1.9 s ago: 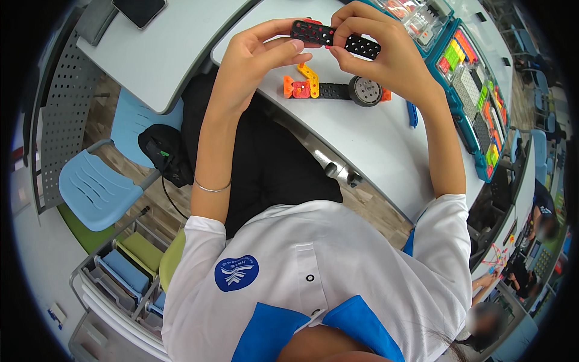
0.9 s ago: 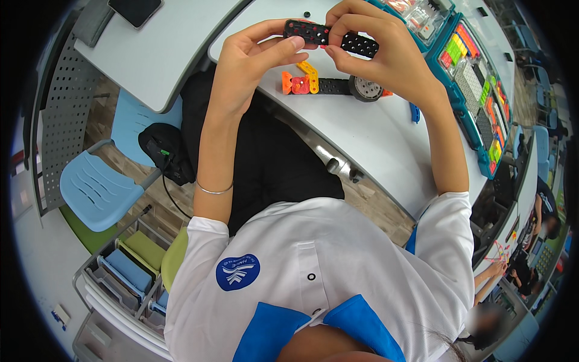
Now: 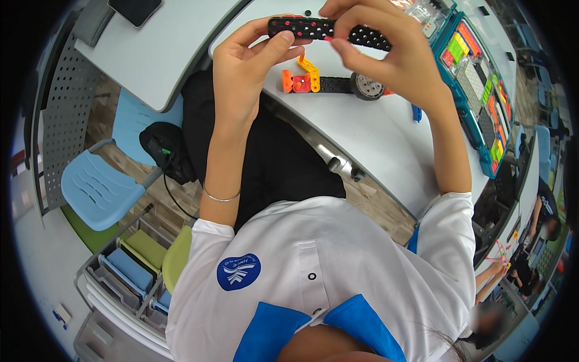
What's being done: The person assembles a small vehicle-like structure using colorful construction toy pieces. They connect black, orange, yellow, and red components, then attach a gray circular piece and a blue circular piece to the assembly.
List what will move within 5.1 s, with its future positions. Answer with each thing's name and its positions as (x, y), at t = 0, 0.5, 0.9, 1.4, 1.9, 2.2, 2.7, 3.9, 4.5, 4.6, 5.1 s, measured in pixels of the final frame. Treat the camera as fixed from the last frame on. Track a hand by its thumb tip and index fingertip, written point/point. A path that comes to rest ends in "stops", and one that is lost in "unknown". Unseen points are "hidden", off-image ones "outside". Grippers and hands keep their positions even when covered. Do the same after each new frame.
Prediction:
black perforated beam with red block: (329, 30) (362, 82) (362, 88) (368, 100) (373, 65) (362, 54) (328, 63) (338, 39) (345, 37) stops
short metal shaft: hidden hidden hidden hidden hidden hidden hidden (275, 38) (264, 60) (265, 62) (237, 73)
left hand: (288, 36)/(294, 22) (298, 52)/(316, 38) (303, 55)/(319, 45) (308, 58)/(325, 52) (307, 51)/(318, 35) (299, 44)/(309, 30) (283, 67)/(279, 59) (266, 39)/(264, 30) (255, 56)/(269, 46) (251, 56)/(262, 46) (234, 64)/(243, 55)
right hand: (337, 42)/(346, 35) (346, 70)/(338, 64) (345, 79)/(343, 66) (355, 80)/(346, 67) (361, 59)/(315, 50) (363, 52)/(325, 42) (338, 87)/(312, 34) (353, 58)/(336, 27) (360, 58)/(342, 14) (359, 59)/(343, 15) (358, 59)/(349, 22)

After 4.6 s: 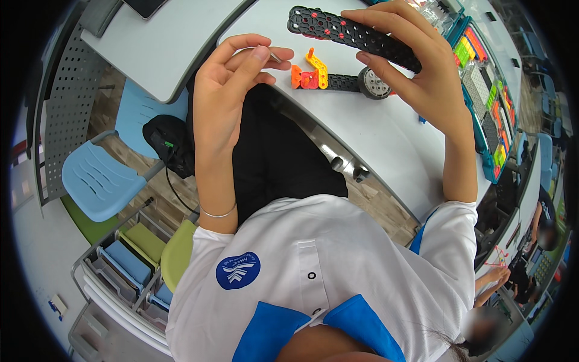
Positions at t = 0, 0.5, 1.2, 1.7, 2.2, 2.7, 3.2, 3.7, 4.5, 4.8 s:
black perforated beam with red block: (356, 35) (358, 35) (347, 75) (367, 56) (368, 62) (378, 15) (374, 31) stops
black beam assembly with orange and yellow pieces: (341, 82) (341, 82) (309, 71) (342, 77) (346, 81) (349, 80) (349, 81) (315, 77) (345, 83) (325, 83)
short metal shaft: (274, 57) (246, 66) hidden hidden hidden hidden hidden hidden hidden hidden
left hand: (261, 50)/(272, 41) (243, 57)/(252, 48) (304, 84)/(299, 76) (298, 53)/(296, 75) (306, 63)/(306, 56) (298, 84)/(299, 58) (301, 90)/(301, 66) (316, 93)/(305, 73) (312, 93)/(310, 69) (312, 97)/(313, 68)
right hand: (369, 58)/(354, 14) (368, 58)/(359, 20) (354, 89)/(357, 66) (364, 69)/(363, 50) (370, 65)/(368, 46) (381, 26)/(385, 21) (356, 55)/(351, 39) (323, 82)/(322, 75) (350, 62)/(341, 54) (346, 94)/(347, 87)

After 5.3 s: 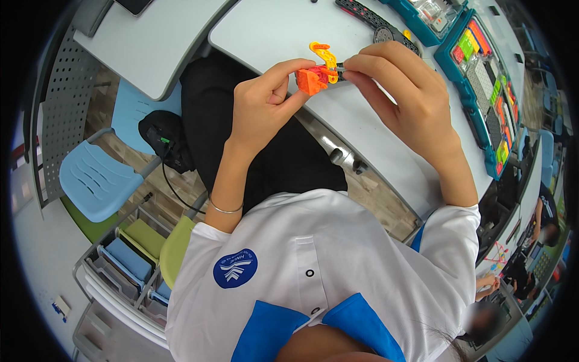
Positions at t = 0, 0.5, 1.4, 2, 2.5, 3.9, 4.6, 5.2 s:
black beam assembly with orange and yellow pieces: (331, 74) (346, 73) (324, 76) (340, 72) (320, 81) (316, 88) (319, 82) (345, 85)
short metal shaft: (338, 70) (361, 68) (326, 77) hidden hidden hidden hidden hidden
left hand: (306, 89)/(311, 61) (313, 89)/(309, 62) (308, 93)/(307, 64) (308, 95)/(306, 65) (310, 97)/(310, 69) (314, 98)/(308, 75) (314, 97)/(305, 73) (317, 85)/(313, 74)
right hand: (356, 79)/(354, 67) (368, 72)/(365, 60) (343, 90)/(336, 78) (333, 89)/(323, 80) (330, 93)/(323, 84) (328, 92)/(326, 83) (329, 91)/(320, 79) (341, 94)/(334, 78)

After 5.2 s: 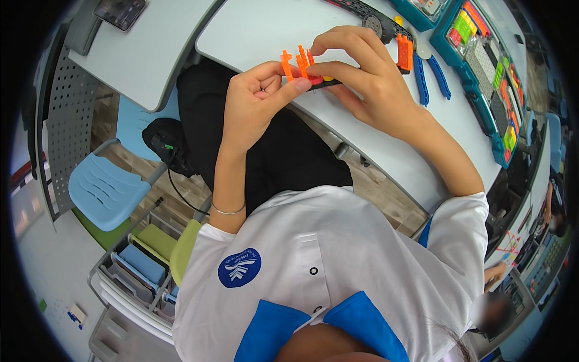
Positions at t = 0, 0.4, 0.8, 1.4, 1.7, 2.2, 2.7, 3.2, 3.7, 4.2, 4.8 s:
black perforated beam with red block: (367, 12) (367, 12) (367, 12) (367, 12) (367, 12) outside (321, 32) (317, 23) (307, 39) stops
black beam assembly with orange and yellow pieces: (333, 81) (338, 67) (340, 70) (331, 72) stops
gray wheel with black tire: (376, 28) (376, 28) (375, 25) (369, 16) stops
short metal shaft: hidden hidden hidden (225, 79) (220, 65) (239, 65) (251, 77) (237, 63) (247, 43) (252, 46) (254, 47)
left hand: (307, 82)/(303, 71) (300, 79)/(289, 57) (297, 79)/(286, 50) (225, 75)/(226, 46) (215, 68)/(221, 52) (234, 68)/(243, 55) (238, 71)/(246, 54) (218, 78)/(211, 62) (245, 55)/(231, 52) (252, 57)/(240, 51) (251, 64)/(243, 62)
right hand: (333, 89)/(321, 73) (345, 69)/(335, 47) (378, 43)/(370, 10) (402, 25)/(386, 3) (403, 38)/(383, 10) (414, 15)/outside (392, 52)/(367, 19) (381, 52)/(354, 40) (373, 62)/(347, 52) (374, 66)/(349, 54) (378, 65)/(356, 55)

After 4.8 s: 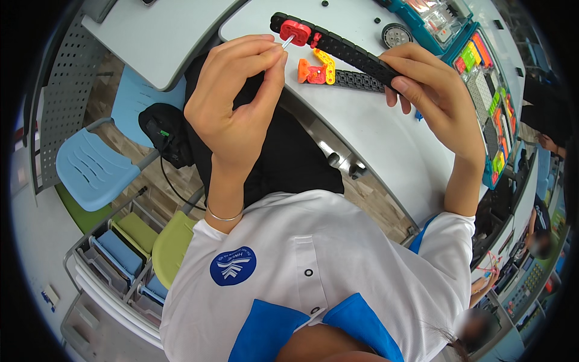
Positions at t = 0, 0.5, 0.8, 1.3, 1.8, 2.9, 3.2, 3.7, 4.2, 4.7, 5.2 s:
black perforated beam with red block: (338, 48) (333, 57) (333, 66) (355, 59) (371, 36) (373, 35) (375, 34) (370, 34) (363, 43) (356, 48) (353, 56)
short metal shaft: (288, 42) (288, 60) (294, 55) hidden hidden hidden (329, 22) (328, 24) (323, 36) (318, 49) (326, 36)
left hand: (280, 57)/(276, 53) (284, 64)/(274, 50) (287, 83)/(284, 49) (307, 79)/(298, 30) (307, 54)/(299, 47) (315, 43)/(308, 47) (321, 30)/(323, 33) (325, 29)/(321, 28) (314, 38)/(301, 21) (315, 54)/(316, 18) (308, 62)/(314, 32)
right hand: (395, 80)/(377, 69) (402, 90)/(381, 73) (405, 85)/(383, 67) (379, 76)/(368, 47) (395, 58)/(382, 35) (393, 57)/(382, 39) (401, 49)/(384, 65) (392, 60)/(376, 43) (388, 71)/(369, 43) (394, 74)/(368, 57) (385, 82)/(364, 55)

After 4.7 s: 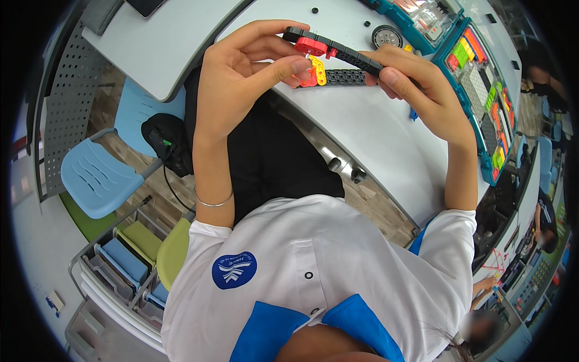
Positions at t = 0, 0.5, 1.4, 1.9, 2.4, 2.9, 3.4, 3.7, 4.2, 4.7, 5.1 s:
black perforated beam with red block: (341, 52) (339, 61) (348, 101) (341, 115) (348, 107) (344, 107) (360, 68) (352, 69) (364, 64) (351, 88) (345, 91)
black beam assembly with orange and yellow pieces: (342, 78) (342, 78) (342, 78) (342, 78) (342, 78) (342, 78) (343, 79) (338, 80) (342, 71) (329, 73) (328, 72)
short metal shaft: (307, 56) (313, 43) hidden hidden hidden hidden hidden hidden hidden hidden hidden
left hand: (303, 61)/(303, 26) (298, 70)/(301, 40) (313, 104)/(334, 90) (313, 116)/(334, 105) (324, 123)/(330, 90) (314, 111)/(309, 92) (305, 92)/(303, 67) (304, 91)/(314, 72) (306, 91)/(314, 71) (312, 96)/(319, 69) (311, 95)/(317, 68)
right hand: (382, 75)/(356, 61) (374, 84)/(352, 59) (350, 107)/(337, 92) (346, 120)/(335, 106) (345, 114)/(338, 94) (348, 108)/(337, 86) (357, 62)/(343, 48) (352, 62)/(334, 52) (373, 58)/(353, 43) (347, 90)/(324, 47) (342, 94)/(316, 51)

